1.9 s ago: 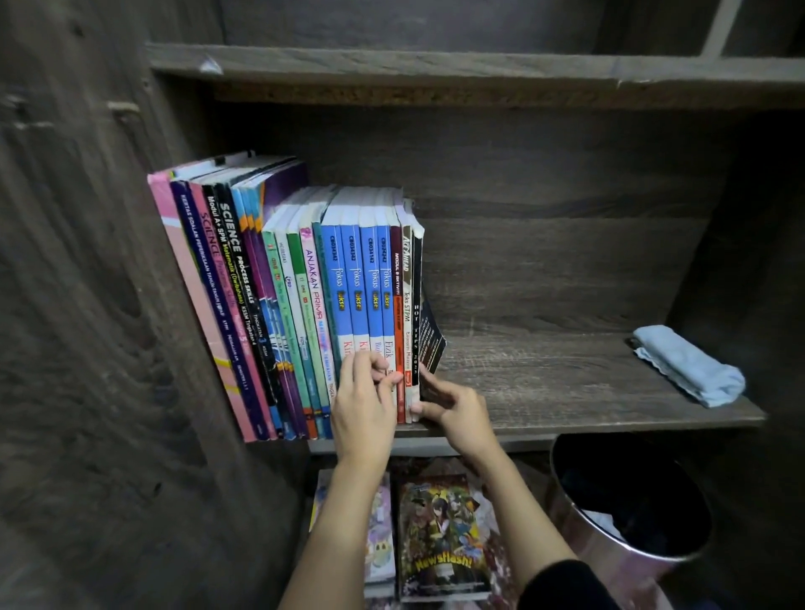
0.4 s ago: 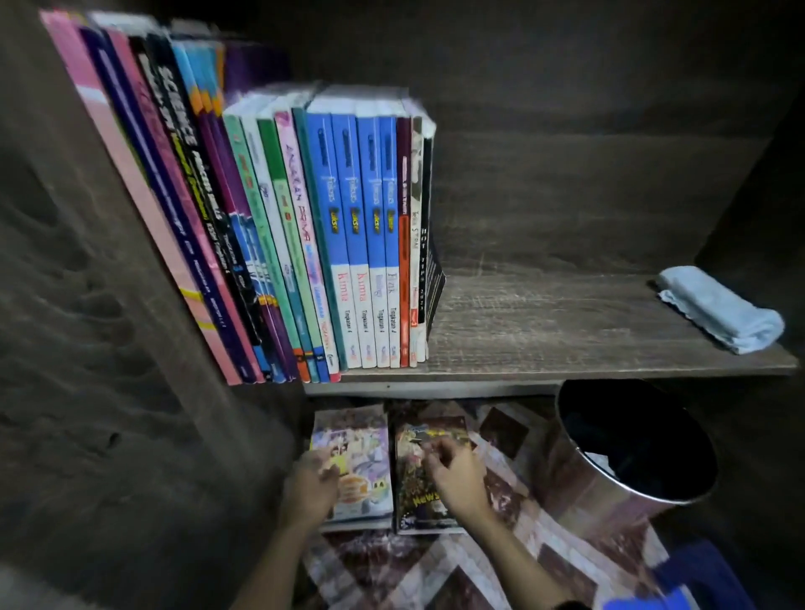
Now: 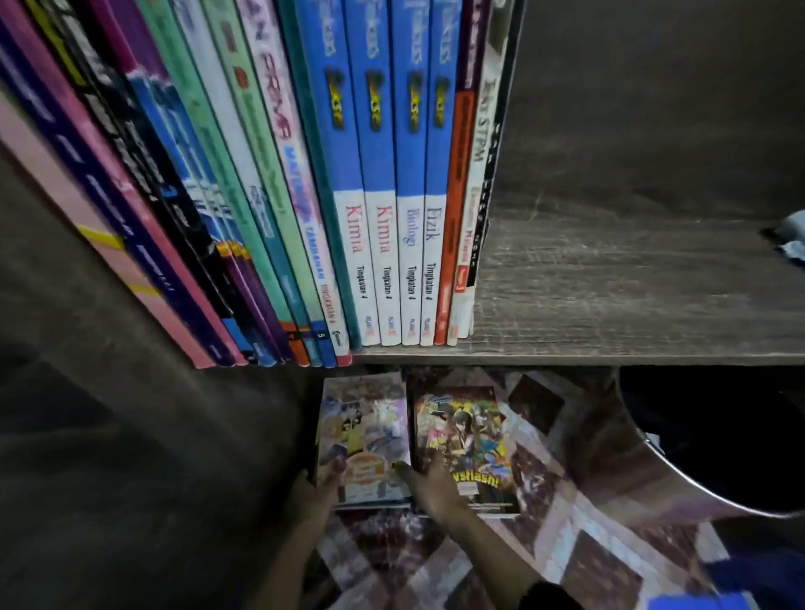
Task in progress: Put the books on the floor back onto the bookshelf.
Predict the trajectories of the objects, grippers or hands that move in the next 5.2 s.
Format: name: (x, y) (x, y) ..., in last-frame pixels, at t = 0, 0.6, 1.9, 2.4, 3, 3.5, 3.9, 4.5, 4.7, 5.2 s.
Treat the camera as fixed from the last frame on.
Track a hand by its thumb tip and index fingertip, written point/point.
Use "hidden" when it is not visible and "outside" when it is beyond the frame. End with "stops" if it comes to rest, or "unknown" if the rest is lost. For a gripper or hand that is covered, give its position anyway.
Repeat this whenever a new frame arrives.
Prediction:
pink and purple cartoon book: (365, 440) (367, 437) (466, 461) outside outside (702, 329) (712, 333) (696, 317) (710, 311) outside
dark maroon comic book: hidden hidden (454, 507) outside (767, 526) (652, 433) (625, 440) (615, 421) (641, 409) outside
yellow and black comic book: hidden hidden (455, 502) outside (785, 522) (661, 427) (634, 435) (623, 417) (651, 402) outside
left hand: (345, 460)/(325, 464) (336, 455)/(315, 470) (434, 446)/(417, 456) (653, 566)/(602, 545) (734, 418)/(680, 429) (633, 348)/(606, 372) (614, 319)/(605, 353) (623, 317)/(591, 348) (646, 299)/(610, 333) (615, 283)/(607, 287)
right hand: (387, 457)/(422, 452) (379, 464)/(400, 474) (475, 484)/(476, 475) outside outside (699, 379)/(722, 389) (738, 455)/(714, 318) (696, 417)/(684, 362) (717, 394)/(712, 343) outside

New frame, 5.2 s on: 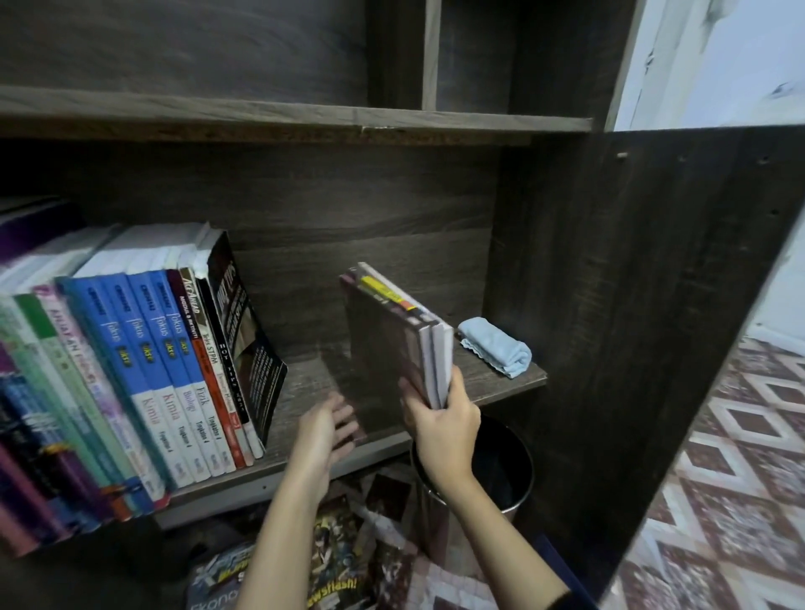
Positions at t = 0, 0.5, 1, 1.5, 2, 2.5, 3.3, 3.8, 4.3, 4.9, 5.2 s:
pink and purple cartoon book: (430, 330) (490, 428) hidden hidden hidden hidden hidden hidden hidden hidden hidden
dark maroon comic book: (387, 352) (431, 389) (428, 389) (419, 388) (409, 382) (323, 313) (258, 371) (257, 362) (259, 353) (250, 348) (250, 348)
yellow and black comic book: (405, 308) (484, 420) (464, 412) (444, 404) (422, 395) stops
left hand: (334, 396)/(345, 396) (381, 421)/(389, 409) (404, 414)/(383, 406) (412, 427)/(402, 419) (363, 416)/(369, 403) (252, 290)/(257, 256) (250, 342)/(238, 298) (242, 334)/(239, 301) (237, 336)/(234, 304) (338, 365)/(336, 354) (401, 409)/(390, 437)
right hand: (400, 380)/(423, 367) (425, 402)/(442, 415) (449, 390)/(520, 415) (429, 405)/(478, 377) (426, 413)/(436, 389) (327, 372)/(339, 346) (263, 450)/(258, 386) (265, 433)/(265, 377) (265, 439)/(271, 377) (422, 355)/(424, 345) (453, 400)/(485, 395)

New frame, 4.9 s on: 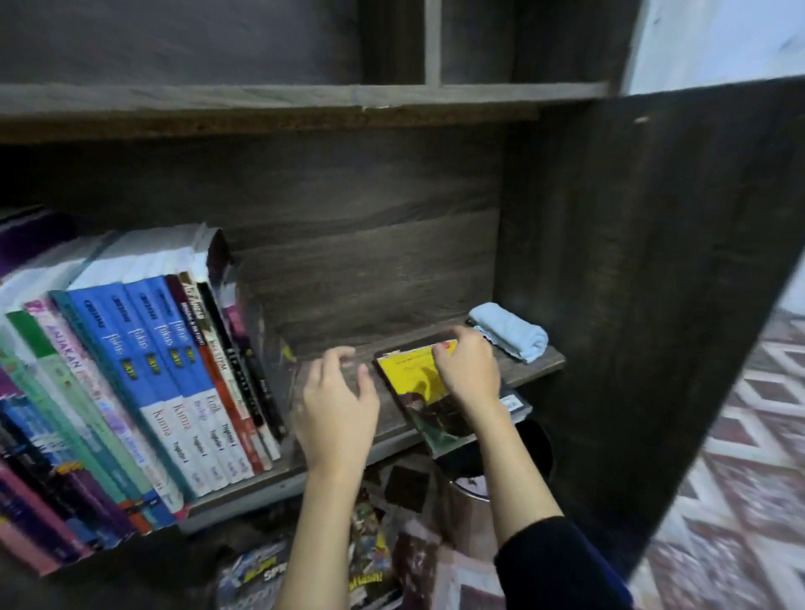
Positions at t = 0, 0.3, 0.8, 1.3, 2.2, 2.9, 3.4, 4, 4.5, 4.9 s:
pink and purple cartoon book: hidden hidden hidden (458, 388) (458, 388) (458, 388) (458, 388) (458, 388) (445, 388) (437, 387)
yellow and black comic book: (434, 390) (446, 384) (449, 389) (438, 355) (282, 375) (276, 355) (280, 350) (261, 345) stops
left hand: (355, 362)/(351, 351) (421, 402)/(411, 432) (422, 426)/(409, 441) (388, 401)/(385, 394) (291, 367)/(270, 297) (262, 373)/(248, 295) (251, 368)/(247, 301) (329, 368)/(331, 341) (433, 407)/(431, 427) (403, 412)/(409, 408)
right hand: (439, 346)/(440, 335) (473, 390)/(506, 383) (466, 403)/(501, 385) (459, 384)/(462, 353) (285, 429)/(287, 395) (297, 436)/(285, 379) (300, 424)/(292, 393) (410, 363)/(400, 347) (469, 382)/(500, 384) (452, 400)/(459, 391)

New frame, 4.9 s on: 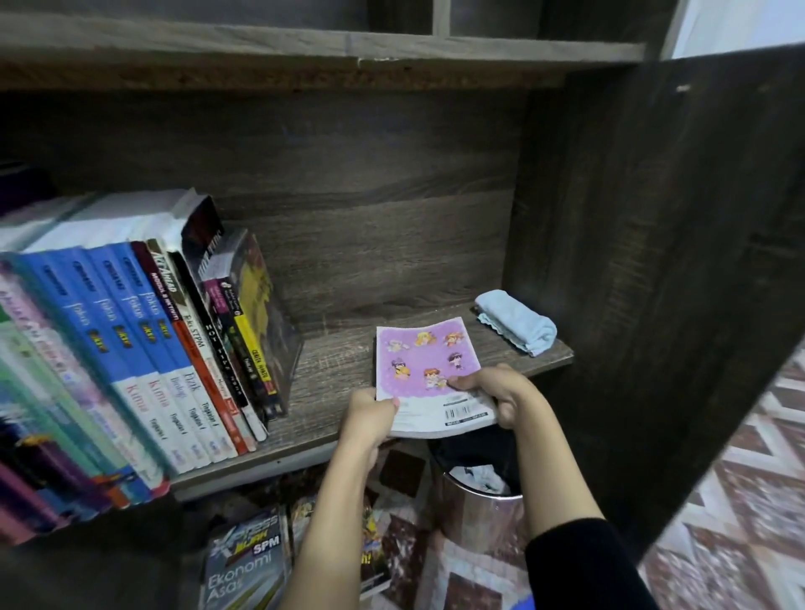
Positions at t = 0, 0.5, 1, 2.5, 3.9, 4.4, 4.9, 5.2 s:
pink and purple cartoon book: (430, 376) (349, 285) (268, 322) (276, 315) (279, 326) stops
Newsflash comic book: (367, 547) (367, 547) (367, 547) (367, 547) (367, 547) (367, 547) (336, 537) (339, 542)
left hand: (394, 400)/(400, 397) (289, 318)/(293, 273) (273, 331)/(235, 268) (255, 319)/(232, 261) (276, 503)/(289, 488) (299, 554)/(305, 554) (320, 570)/(295, 562) (330, 591)/(313, 596)
right hand: (446, 390)/(455, 382) (364, 323)/(372, 276) (282, 385)/(280, 343) (292, 395)/(288, 350) (383, 494)/(371, 489) (371, 538)/(376, 537) (369, 562)/(377, 561) (372, 565)/(376, 571)

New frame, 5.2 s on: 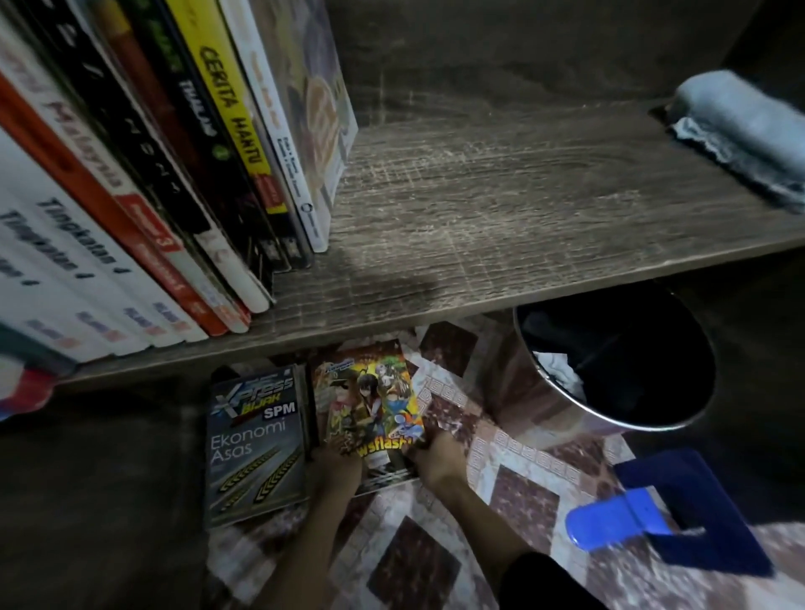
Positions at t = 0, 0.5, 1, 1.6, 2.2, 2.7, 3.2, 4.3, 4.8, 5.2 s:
Newsflash comic book: (370, 415) (379, 420) (392, 417) (552, 549) outside (588, 287) (585, 268) hidden outside (720, 388)
red and black comic book: hidden hidden (401, 482) outside (716, 584) (580, 429) (513, 412) (737, 73) (649, 218) (618, 223)
book with colourful thumbnails on its cover: hidden hidden hidden outside (755, 602) (594, 425) hidden outside (799, 328) (696, 348)
left hand: (358, 464)/(337, 462) (381, 429)/(337, 450) (366, 410)/(338, 437) (481, 494)/(432, 453) (665, 384)/(474, 360) (510, 265)/(407, 301) (526, 245)/(471, 288) (529, 257)/(531, 254) (582, 263)/(570, 256) (573, 263)/(507, 264)
right hand: (410, 449)/(414, 455) (398, 422)/(422, 440) (409, 426)/(415, 437) (606, 577)/(594, 595) outside (638, 320)/(636, 347) (566, 448)/(568, 272) (768, 145)/outside (644, 262)/(679, 282) (656, 260)/(741, 337)

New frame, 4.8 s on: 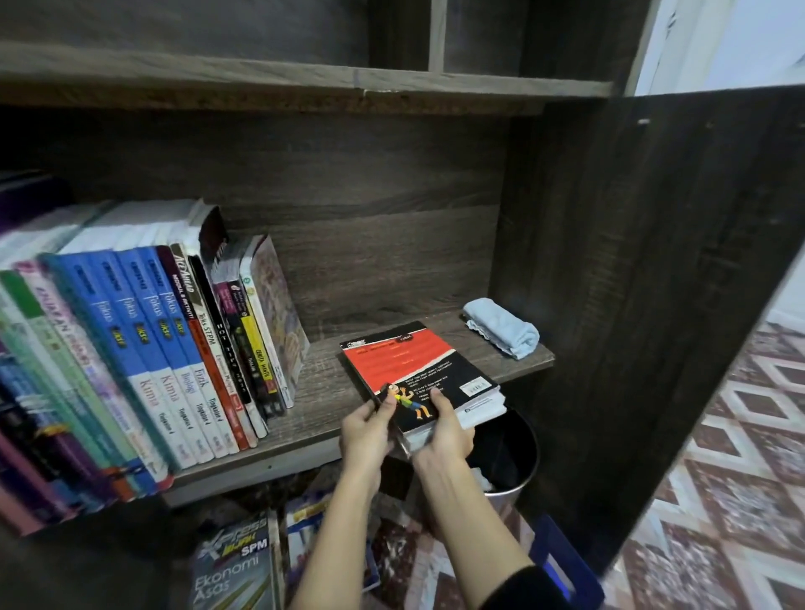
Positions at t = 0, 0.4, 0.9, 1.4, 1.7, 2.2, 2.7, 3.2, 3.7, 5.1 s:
Newsflash comic book: (472, 420) (450, 438) (460, 433) stops
red and black comic book: (418, 376) (417, 378) (406, 374) (392, 370) (373, 330) (284, 335) (281, 336) (283, 317) stops
book with colourful thumbnails on its cover: (472, 410) (456, 427) (428, 386) (428, 386) (428, 386) (428, 386) (428, 386) (428, 386) (428, 386) (420, 378)
left hand: (394, 396)/(394, 394) (395, 397)/(378, 401) (402, 405)/(378, 404) (342, 398)/(331, 388) (314, 359)/(307, 338) (295, 284)/(273, 233) (285, 330)/(273, 246) (269, 335)/(262, 257) (273, 321)/(262, 255) (400, 404)/(395, 415)
right hand: (420, 393)/(439, 399) (429, 392)/(496, 422) (423, 390)/(473, 366) (411, 389)/(416, 380) (378, 370)/(386, 335) (292, 398)/(293, 345) (286, 425)/(284, 358) (283, 402)/(291, 368) (288, 405)/(290, 369) (443, 376)/(474, 373)

